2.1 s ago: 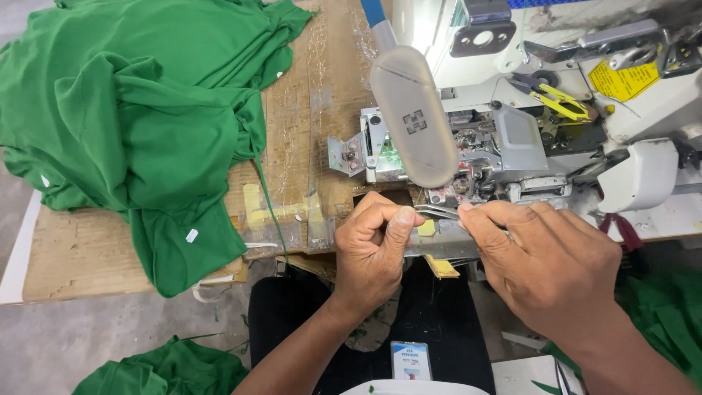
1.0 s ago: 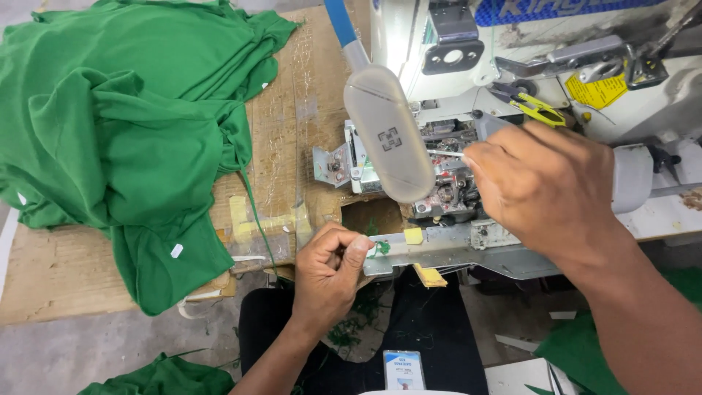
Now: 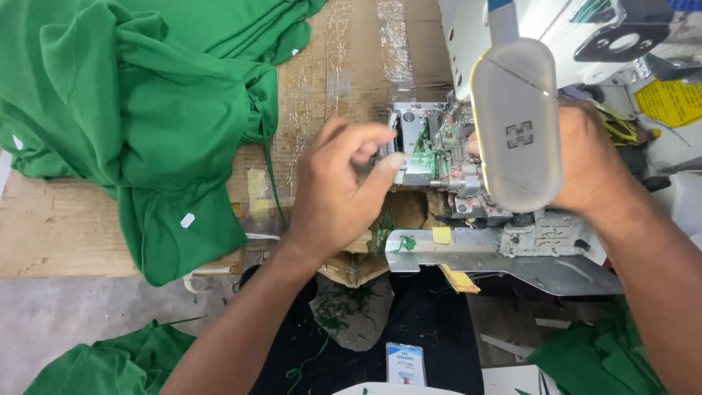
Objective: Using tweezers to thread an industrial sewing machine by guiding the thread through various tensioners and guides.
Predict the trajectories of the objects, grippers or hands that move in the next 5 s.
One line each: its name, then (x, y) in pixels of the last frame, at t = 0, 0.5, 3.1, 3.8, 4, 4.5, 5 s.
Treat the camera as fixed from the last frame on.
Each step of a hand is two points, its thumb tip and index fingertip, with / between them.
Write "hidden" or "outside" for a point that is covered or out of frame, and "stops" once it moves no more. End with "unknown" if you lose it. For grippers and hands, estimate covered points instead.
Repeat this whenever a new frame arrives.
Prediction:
metal tweezers: hidden hidden hidden (487, 168) (475, 151) (473, 147) (483, 181)
green thread: hidden hidden hidden (322, 160) (329, 167) (336, 167) (340, 167)
left hand: (398, 160)/(395, 141) (420, 145)/(420, 150) (272, 146)/(258, 167) (131, 170)/(147, 185) (110, 219)/(123, 236) (148, 201)/(150, 224) (154, 200)/(154, 221)
right hand: (491, 162)/(489, 144) (498, 148)/(517, 154) outside (498, 177)/(504, 167) (498, 163)/(494, 147) (483, 152)/(485, 142) (499, 190)/(502, 174)

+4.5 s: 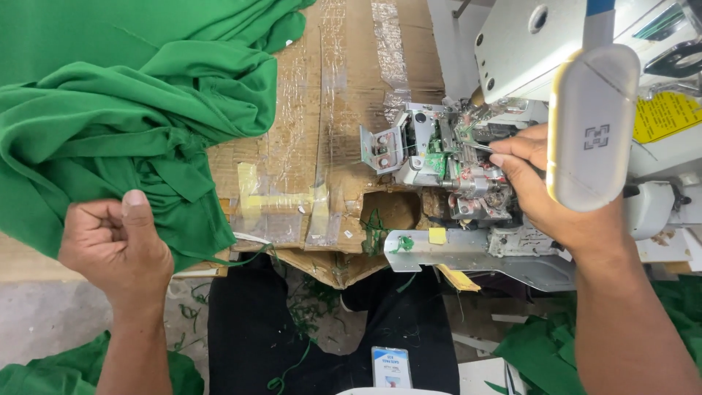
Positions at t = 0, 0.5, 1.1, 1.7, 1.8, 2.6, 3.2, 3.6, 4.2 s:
metal tweezers: (488, 150) (498, 183) (501, 176) (503, 170) (501, 170) (501, 183) (491, 156) (565, 230) (477, 348)
green thread: (340, 165) (343, 165) hidden hidden hidden hidden hidden hidden (414, 148)
left hand: (132, 192)/(130, 219) (139, 192)/(135, 216) (144, 189)/(141, 217) (148, 191)/(144, 220) (148, 191)/(144, 219) (148, 192)/(144, 220) (152, 190)/(146, 220) (131, 196)/(130, 216) (393, 154)/(393, 164)
right hand: (497, 155)/(500, 146) (513, 192)/(518, 177) (478, 164)/(492, 157) (519, 189)/(519, 164) (518, 189)/(520, 168) (512, 186)/(522, 176) (493, 172)/(519, 176) (520, 225)/(525, 219) (439, 343)/(435, 310)

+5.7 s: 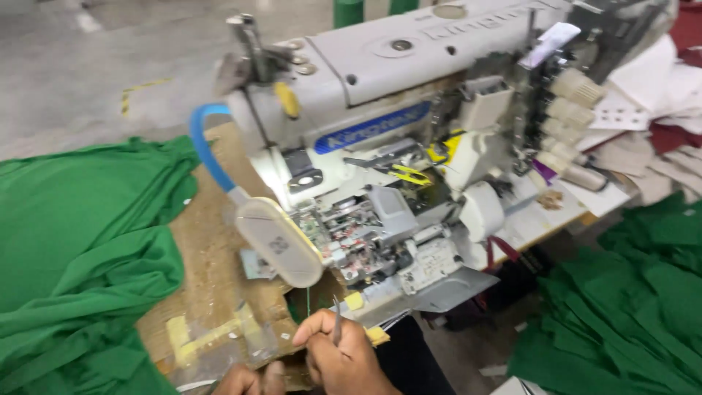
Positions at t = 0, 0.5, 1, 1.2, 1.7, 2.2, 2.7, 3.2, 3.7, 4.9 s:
metal tweezers: (337, 326) (346, 318) (357, 310) (359, 300) (362, 305) (363, 371) (353, 375) (353, 351) (380, 368) (365, 338)
green thread: (308, 301) (311, 300) (295, 304) (300, 294) (301, 292) (284, 306) (299, 297) (303, 300) (303, 304) (295, 295)
left hand: (280, 367)/(272, 387) outside/(322, 357) (294, 363)/(290, 353) (285, 361)/(280, 348) (265, 344)/(276, 346) (256, 326)/(260, 352) (297, 327)/(304, 328) (296, 323)/(303, 333) (292, 322)/(306, 345) (198, 270)/(193, 281)
right hand: (311, 339)/(300, 341) outside (313, 322)/(308, 326) (312, 316)/(311, 315) (310, 317)/(315, 306) (336, 383)/(320, 316) (339, 387)/(313, 349) (349, 359)/(345, 342) (338, 359)/(339, 347) (330, 313)/(337, 316)

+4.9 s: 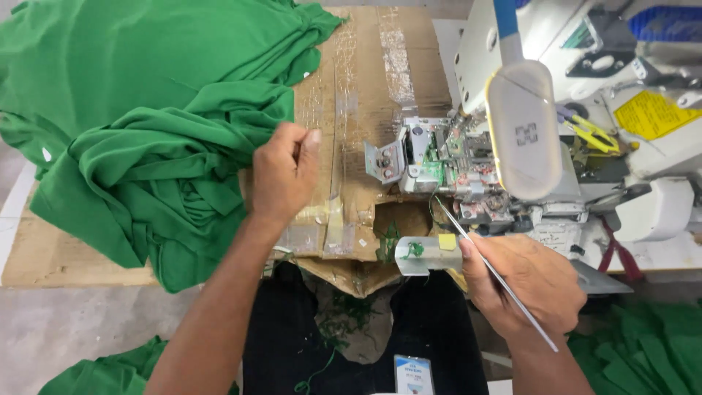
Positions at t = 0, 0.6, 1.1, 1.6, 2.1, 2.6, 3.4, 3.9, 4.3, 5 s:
metal tweezers: (499, 280) (454, 229) (449, 220) (452, 218) (456, 216) (458, 210) (466, 206) (458, 213) stops
green thread: (432, 205) (431, 177) (428, 173) (431, 174) (429, 172) (428, 170) (424, 178) stops
left hand: (320, 142)/(310, 151) (315, 165)/(304, 164) stops
right hand: (467, 239)/(469, 245) (436, 181)/(441, 199) (437, 176)/(438, 198) (439, 175)/(439, 196) (439, 172)/(439, 193) (438, 168)/(444, 190) (438, 164)/(439, 185) (436, 167)/(437, 191) stops

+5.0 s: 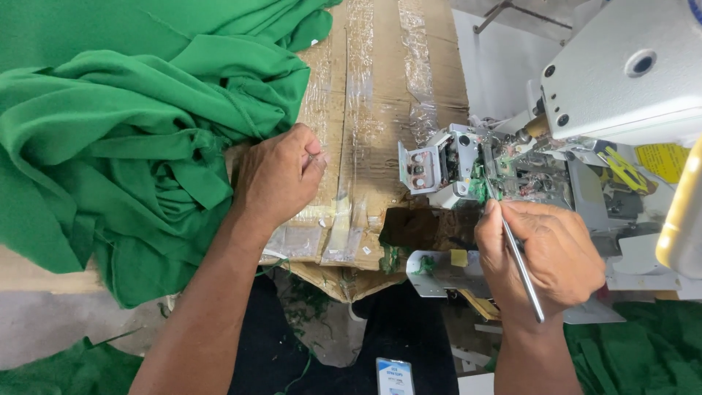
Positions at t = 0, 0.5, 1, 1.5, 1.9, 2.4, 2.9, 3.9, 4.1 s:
metal tweezers: (516, 250) (516, 247) (519, 247) (521, 247) (523, 249) (523, 249) (527, 252) (554, 309) (604, 328)
green thread: (482, 203) (481, 204) (480, 205) (479, 211) (475, 219) (468, 225) (476, 221) (486, 229) (483, 235)
left hand: (323, 161)/(308, 160) (324, 161)/(309, 159) (323, 161)/(308, 160) (323, 161)/(308, 159) (324, 161)/(309, 160) (322, 161)/(308, 160) (327, 154)/(312, 154) (480, 228)/(476, 233) (467, 250)/(462, 253)
right hand: (497, 197)/(498, 223) (498, 196)/(500, 226) (498, 195)/(498, 220) (500, 196)/(498, 219) (501, 196)/(498, 215) (501, 196)/(497, 215) (501, 199)/(496, 213) (521, 276)/(520, 273) (566, 287)/(535, 262)

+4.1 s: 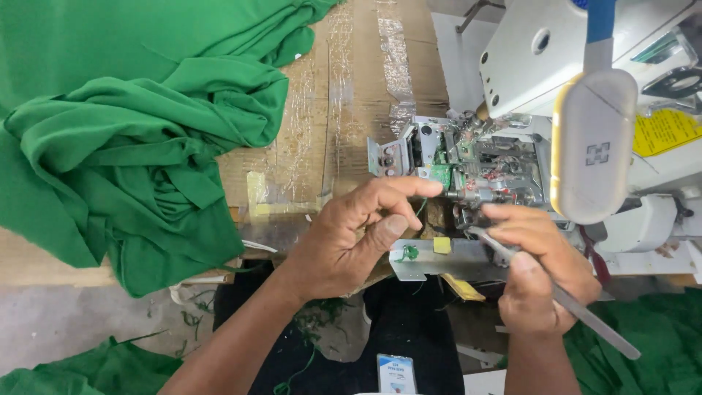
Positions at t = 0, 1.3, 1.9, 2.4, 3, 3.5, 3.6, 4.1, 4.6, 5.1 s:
metal tweezers: (554, 291) (478, 207) (493, 223) (503, 229) (547, 286) (540, 301) (541, 302) (510, 287) (513, 286) (525, 288)
green thread: (422, 206) (408, 211) (399, 217) (405, 200) (436, 213) (439, 212) (438, 213) (431, 216) (429, 220) (429, 222)
left hand: (404, 219)/(409, 226) (405, 241)/(409, 233) (373, 224)/(373, 236) (388, 198)/(376, 222) (430, 200)/(415, 248) (432, 207)/(426, 258) (429, 207)/(418, 260) (419, 211)/(407, 260) (426, 215)/(408, 264) (401, 188)/(403, 232)
right hand: (516, 254)/(493, 235) (437, 215)/(423, 215) (433, 212)/(441, 210) (482, 235)/(475, 221) (528, 284)/(525, 266) (490, 274)/(495, 260) (486, 280)/(500, 259) (460, 274)/(471, 249) (466, 261)/(470, 254) (481, 254)/(477, 252)

